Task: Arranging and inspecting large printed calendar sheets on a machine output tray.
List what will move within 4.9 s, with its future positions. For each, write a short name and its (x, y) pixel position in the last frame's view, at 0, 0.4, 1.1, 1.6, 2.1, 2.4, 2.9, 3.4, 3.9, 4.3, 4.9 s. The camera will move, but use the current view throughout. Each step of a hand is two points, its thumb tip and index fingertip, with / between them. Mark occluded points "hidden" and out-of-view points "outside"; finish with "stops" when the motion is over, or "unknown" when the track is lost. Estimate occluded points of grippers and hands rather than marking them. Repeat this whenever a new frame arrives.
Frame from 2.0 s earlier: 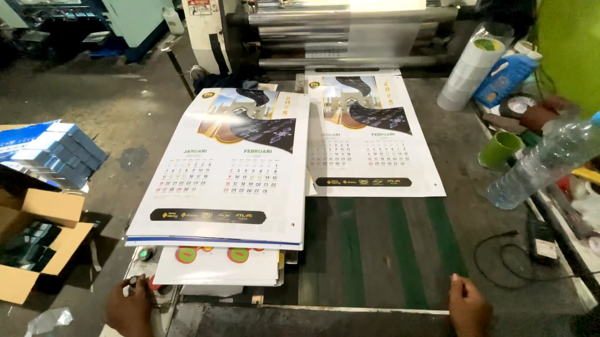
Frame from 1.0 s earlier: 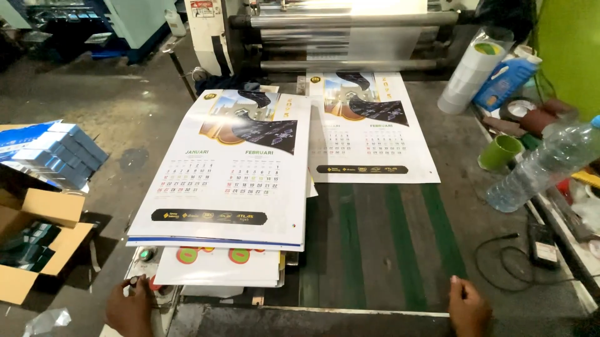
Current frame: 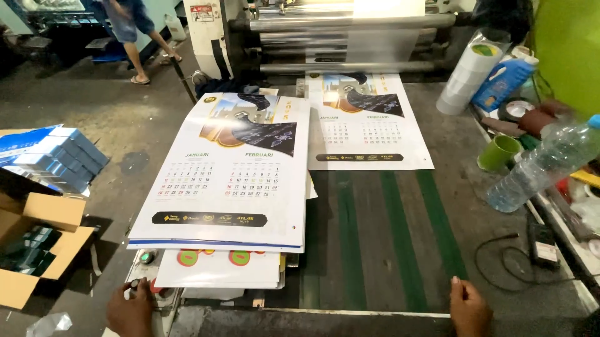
January–February calendar sheet: (230, 157) (230, 157) (230, 157) (230, 157) (230, 157) (233, 161) (238, 162) (245, 168) (277, 192) (279, 193) (362, 204)
right hand: (454, 278)/(455, 288) (454, 279)/(456, 288) (454, 279)/(455, 286) (372, 258)/(372, 259) (311, 224)/(316, 225) (299, 235)/(306, 235) (311, 222)/(314, 215) (338, 225)/(333, 231) (421, 244)/(391, 233) (364, 263)/(363, 257) (458, 284)/(462, 272)

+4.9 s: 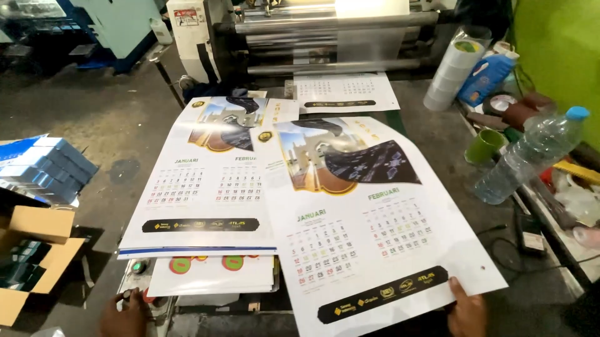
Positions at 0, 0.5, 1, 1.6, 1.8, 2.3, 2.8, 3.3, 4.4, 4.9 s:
January–February calendar sheet: (354, 204) (385, 215) (378, 209) (360, 170) (361, 162) (360, 148) (364, 126) stops
right hand: (453, 280)/(456, 268) (487, 301)/(492, 288) (471, 291)/(474, 282) (421, 235)/(421, 232) (414, 219)/(415, 217) (412, 218)/(408, 226) (416, 276)/(415, 281) (413, 282)/(414, 285) stops

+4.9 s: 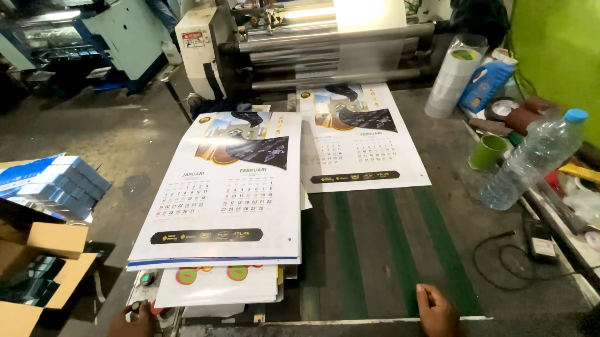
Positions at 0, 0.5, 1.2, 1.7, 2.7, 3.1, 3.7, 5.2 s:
January–February calendar sheet: (225, 175) (225, 175) (225, 175) (225, 175) (225, 176) (234, 178) (240, 184) (377, 220)
right hand: (418, 288)/(420, 291) (419, 287)/(421, 289) (416, 287)/(420, 285) (320, 254)/(320, 255) (299, 242)/(306, 242) (306, 223)/(304, 232) (300, 245)/(291, 239) (476, 307)/(476, 293)

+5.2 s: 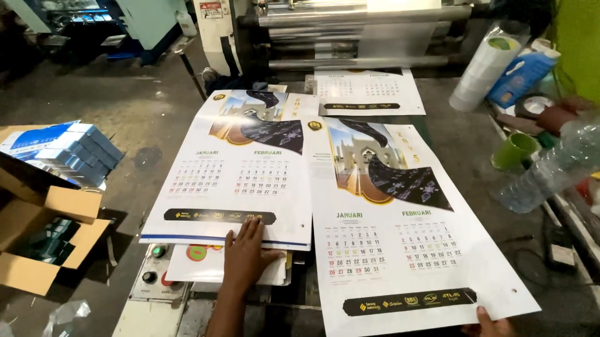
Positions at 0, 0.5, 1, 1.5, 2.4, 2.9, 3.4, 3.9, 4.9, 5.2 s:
January–February calendar sheet: (389, 212) (397, 205) (390, 188) (392, 165) (401, 109) stops
left hand: (280, 252)/(260, 220) (274, 243)/(261, 224) (275, 242)/(262, 224) (277, 247)/(261, 224) (259, 229)/(260, 225) (268, 244)/(262, 241) (270, 244)/(267, 238) stops
right hand: (478, 306)/(480, 292) (482, 301)/(481, 293) (453, 277)/(450, 276) (437, 239)/(435, 237) (419, 271)/(414, 266) (387, 285)/(383, 278) (381, 289)/(379, 285) stops

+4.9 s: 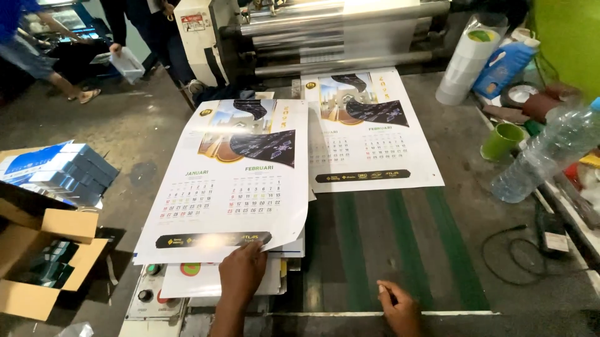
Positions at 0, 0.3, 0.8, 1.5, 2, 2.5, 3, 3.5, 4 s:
January–February calendar sheet: (232, 171) (232, 171) (232, 171) (232, 171) (232, 171) (232, 172) (232, 172) (256, 195) (278, 203)
left hand: (263, 253)/(261, 244) (265, 253)/(261, 243) (264, 253)/(261, 244) (264, 254)/(261, 243) (264, 251)/(261, 243) (263, 248)/(262, 244) (256, 239)/(253, 235) (322, 283)/(323, 270) (325, 289)/(323, 272)
right hand: (382, 287)/(380, 284) (382, 287)/(380, 284) (382, 287)/(380, 283) (381, 287)/(380, 283) (381, 287)/(380, 283) (382, 288)/(380, 284) (378, 283)/(377, 276) (344, 273)/(331, 279) (372, 275)/(367, 272)

